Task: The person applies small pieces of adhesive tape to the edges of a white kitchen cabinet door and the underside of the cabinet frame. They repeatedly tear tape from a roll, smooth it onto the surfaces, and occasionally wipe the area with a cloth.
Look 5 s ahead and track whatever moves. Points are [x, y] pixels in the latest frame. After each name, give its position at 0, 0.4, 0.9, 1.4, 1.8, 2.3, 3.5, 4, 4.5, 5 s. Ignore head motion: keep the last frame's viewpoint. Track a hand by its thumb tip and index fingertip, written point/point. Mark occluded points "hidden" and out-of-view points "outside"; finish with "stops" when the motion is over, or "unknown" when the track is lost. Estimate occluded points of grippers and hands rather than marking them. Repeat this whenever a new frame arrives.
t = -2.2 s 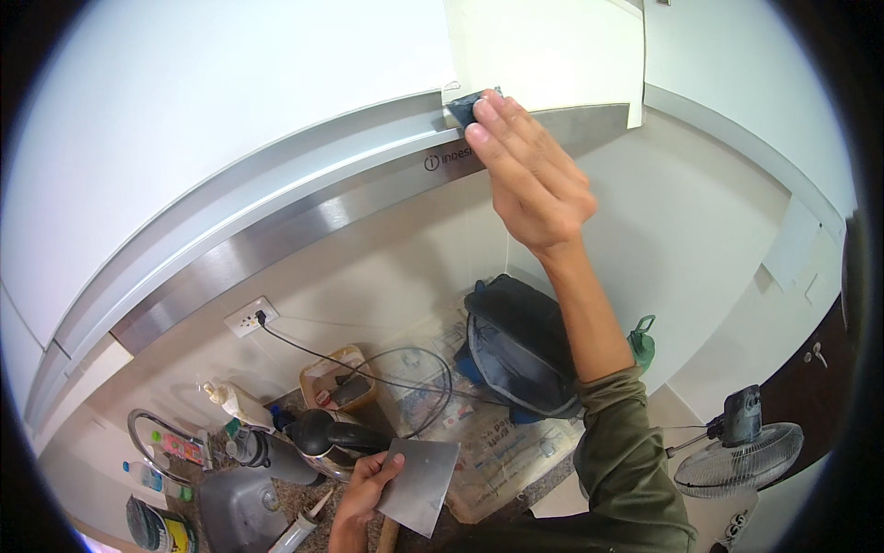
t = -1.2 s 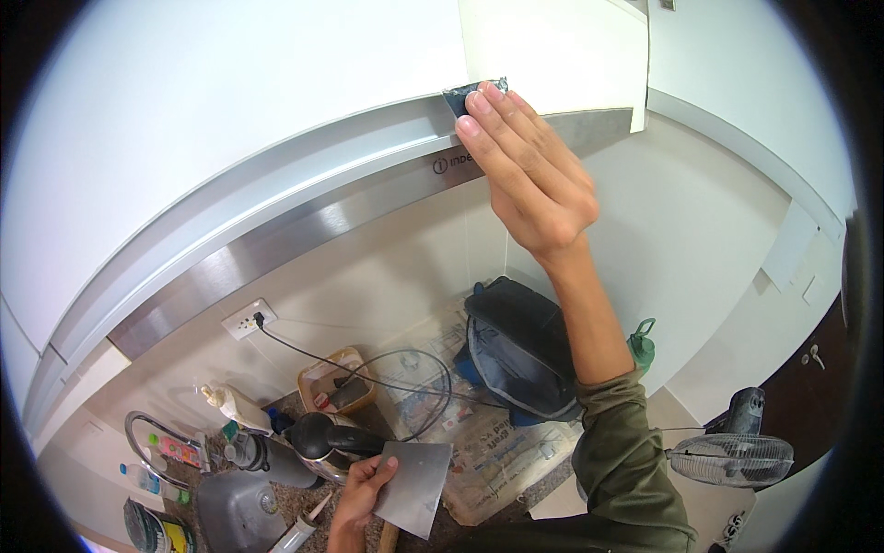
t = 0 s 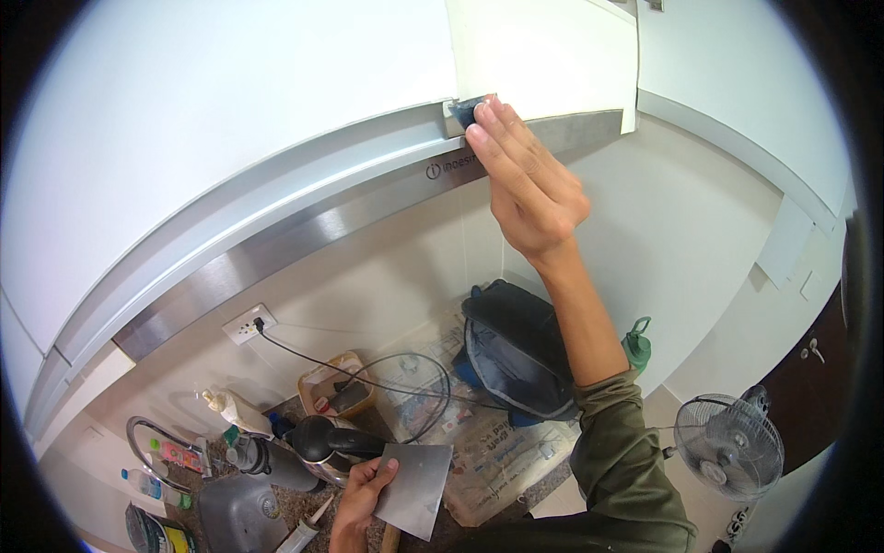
small blue putty scraper: [468, 112] [509, 103] [497, 127] [502, 117] [466, 94] [468, 98] [447, 119] [442, 103] [450, 93] [459, 87]
right hand: [492, 148]/[469, 121] [508, 114]/[512, 81] [499, 121]/[498, 94] [510, 127]/[510, 93] [508, 126]/[488, 98] [518, 131]/[486, 105] [478, 163]/[450, 133] [508, 130]/[458, 112] [512, 123]/[469, 104] [518, 127]/[475, 101]

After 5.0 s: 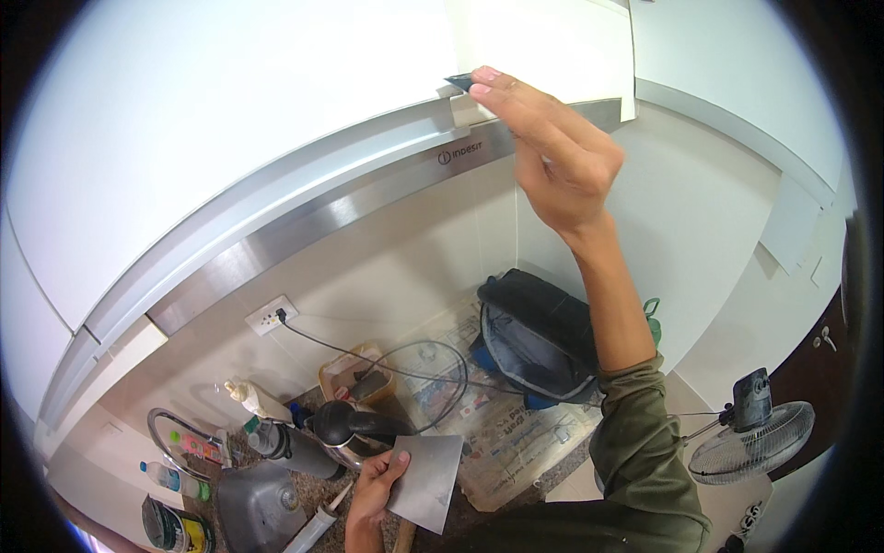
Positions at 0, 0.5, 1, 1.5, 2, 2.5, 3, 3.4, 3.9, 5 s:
small blue putty scraper: [464, 83] [485, 96] [498, 96] [481, 99] [462, 110] [495, 114] [403, 141] [412, 97] [393, 107] [325, 147]
wide steel scraper blade: [425, 480] [422, 481] [422, 482] [423, 485] [422, 486] [418, 488] [415, 505] [414, 518] [406, 512] [408, 510]
left hand: [404, 451]/[417, 459] [401, 453]/[413, 461] [400, 455]/[412, 464] [401, 458]/[415, 463] [401, 459]/[414, 465] [396, 462]/[410, 465] [389, 480]/[404, 483] [387, 495]/[402, 496] [379, 488]/[394, 491] [380, 487]/[395, 486]
right hand: [518, 116]/[479, 95] [515, 122]/[500, 96] [493, 101]/[494, 71] [483, 104]/[478, 75] [465, 126]/[453, 98] [502, 126]/[496, 93] [445, 166]/[413, 136] [467, 112]/[429, 93] [464, 122]/[410, 103] [400, 153]/[328, 147]

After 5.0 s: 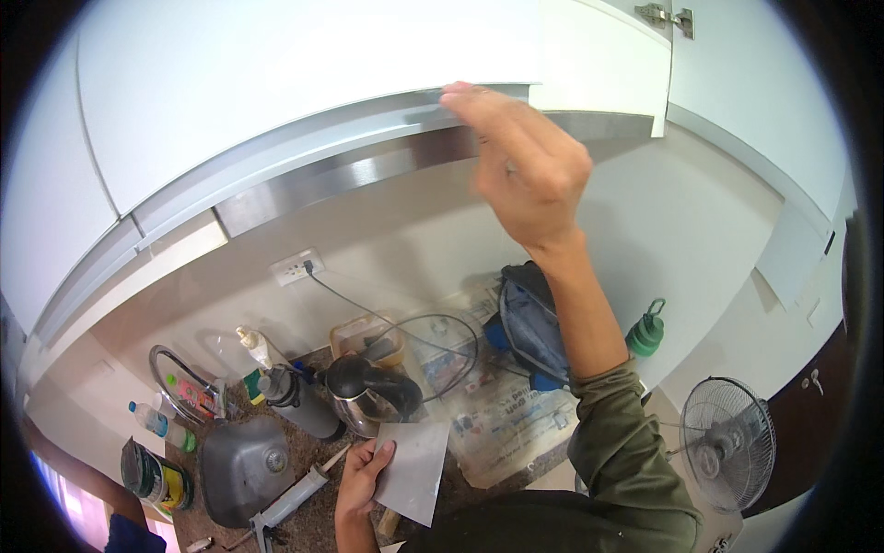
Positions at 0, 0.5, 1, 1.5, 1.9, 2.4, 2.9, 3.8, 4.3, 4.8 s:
small blue putty scraper: [439, 95] [402, 83] [325, 177] [550, 380] [612, 443] [628, 540] outside outside outside outside
wide steel scraper blade: [412, 470] [409, 479] [411, 492] [429, 500] [534, 530] outside outside outside outside outside
left hand: [388, 442]/[401, 445] [383, 454]/[398, 455] [384, 469]/[399, 469] [409, 478]/[417, 482] [517, 519]/[524, 521] outside outside outside outside outside
right hand: [493, 116]/[448, 95] [459, 109]/[418, 87] [402, 181]/[348, 170] [557, 376]/[554, 368] [618, 440]/[610, 432] [633, 538]/[629, 532] outside outside outside outside

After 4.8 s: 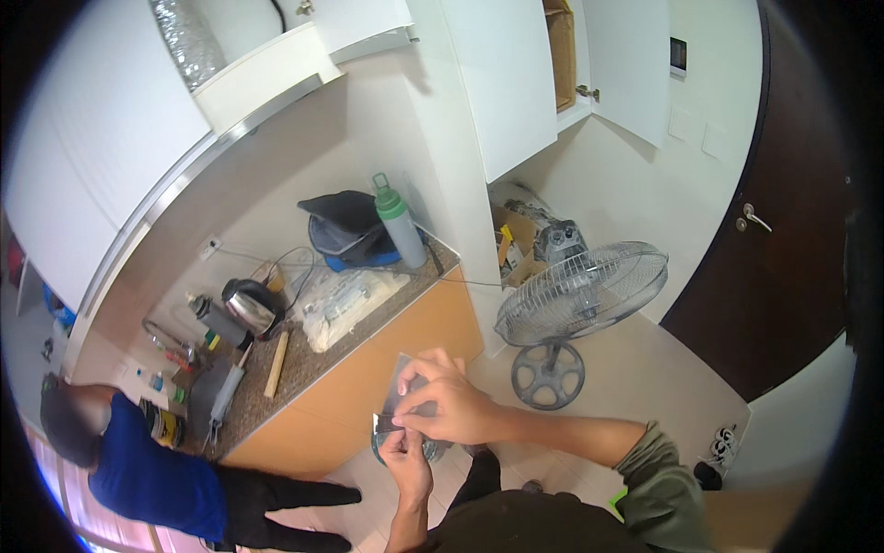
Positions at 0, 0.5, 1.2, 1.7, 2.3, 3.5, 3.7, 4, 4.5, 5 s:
small blue putty scraper: [388, 423] [339, 333] [331, 302] [327, 300] [323, 307] [328, 298] [328, 301] [326, 303] [329, 296] [334, 295]
wide steel scraper blade: [412, 383] [371, 329] [364, 298] [360, 295] [357, 301] [362, 293] [360, 295] [359, 297] [364, 290] [368, 290]
left hand: [410, 422]/[423, 420] [348, 333]/[358, 331] [339, 300]/[348, 304] [337, 300]/[345, 302] [333, 307]/[343, 312] [337, 297]/[349, 310] [337, 301]/[348, 313] [334, 302]/[346, 310] [336, 296]/[349, 305] [342, 294]/[354, 308]
right hand: [405, 421]/[406, 414] [424, 22]/[430, 21] [415, 22]/[420, 23] [401, 26]/[406, 27] [398, 38]/[404, 34] [414, 38]/[404, 33] [412, 39]/[406, 31] [421, 36]/[419, 28] [421, 55]/[412, 51] [430, 43]/[433, 41]

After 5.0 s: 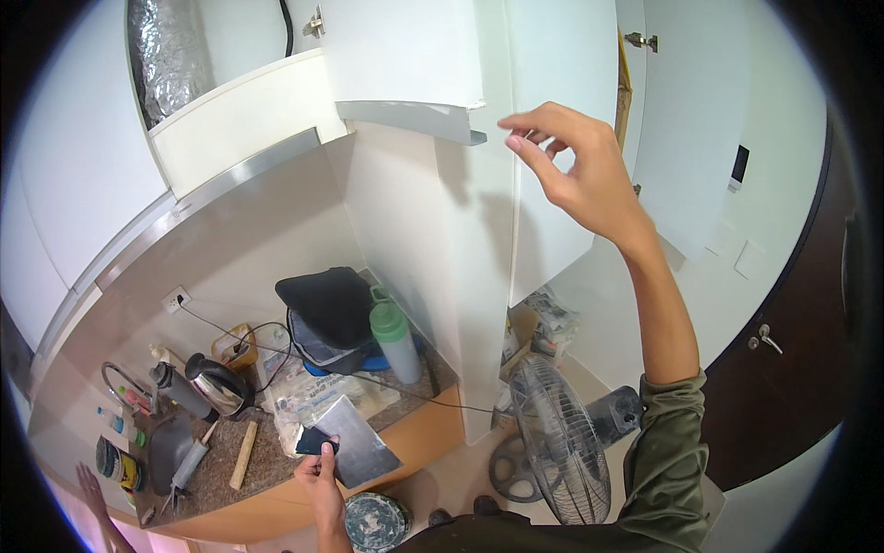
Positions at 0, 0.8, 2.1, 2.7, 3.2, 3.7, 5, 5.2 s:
small blue putty scraper: [315, 442] [319, 439] [383, 447] [386, 467] [421, 527] [382, 515] outside outside
wide steel scraper blade: [355, 441] [360, 440] [411, 455] [415, 470] [450, 521] [409, 511] outside outside
left hand: [324, 444]/[338, 460] [329, 443]/[339, 439] [386, 454]/[399, 454] [417, 477]/[422, 478] [436, 519]/[439, 520] [394, 530]/[397, 531] outside outside
right hand: [505, 147]/[507, 138] [469, 130]/[468, 130] [524, 422]/[536, 419] [595, 457]/[614, 454] outside outside [408, 549]/[416, 551] [398, 541]/[409, 540]

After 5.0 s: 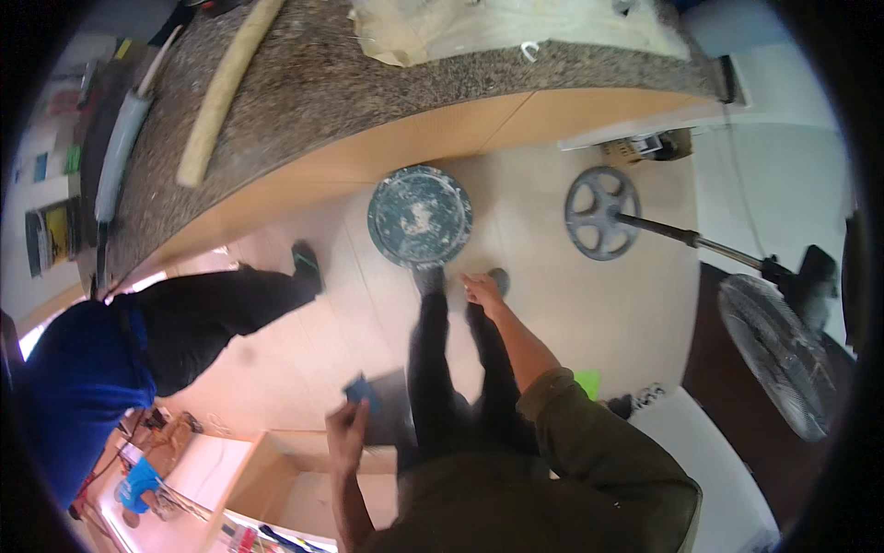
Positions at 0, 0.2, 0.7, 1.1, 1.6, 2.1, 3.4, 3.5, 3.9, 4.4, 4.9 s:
small blue putty scraper: [362, 395] [336, 419] [373, 331] [487, 323] [645, 453] [636, 503] hidden hidden hidden outside outside
wide steel scraper blade: [391, 408] [369, 425] [408, 343] [503, 349] [532, 462] [573, 530] outside hidden outside outside outside
left hand: [368, 397]/[361, 420] [337, 420]/[346, 421] [376, 342]/[387, 352] [494, 341]/[484, 351] [521, 478]/[544, 416] [545, 534]/[555, 539] unknown
right hand: [466, 278]/[472, 280] [440, 250]/[450, 250] [503, 248]/[505, 245] [547, 326]/[553, 311] [641, 463]/[632, 447] [625, 518]/[644, 489] unknown

